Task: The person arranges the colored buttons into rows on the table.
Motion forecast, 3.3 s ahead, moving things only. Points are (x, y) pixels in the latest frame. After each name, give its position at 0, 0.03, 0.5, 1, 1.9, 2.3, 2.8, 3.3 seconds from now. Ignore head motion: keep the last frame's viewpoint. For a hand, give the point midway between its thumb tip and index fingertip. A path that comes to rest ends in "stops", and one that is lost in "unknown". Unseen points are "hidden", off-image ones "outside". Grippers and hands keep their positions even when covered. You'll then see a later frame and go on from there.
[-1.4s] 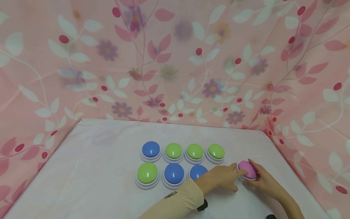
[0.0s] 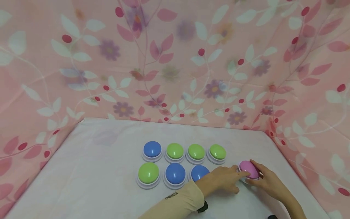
pink button with white base: (248, 170) (248, 170) (245, 168) (241, 169) (228, 176) (225, 179) stops
left hand: (245, 185) (244, 185) (241, 183) (237, 183) (224, 188) stops
right hand: (247, 171) (247, 171) (244, 169) (239, 169) (227, 177) (223, 180) stops

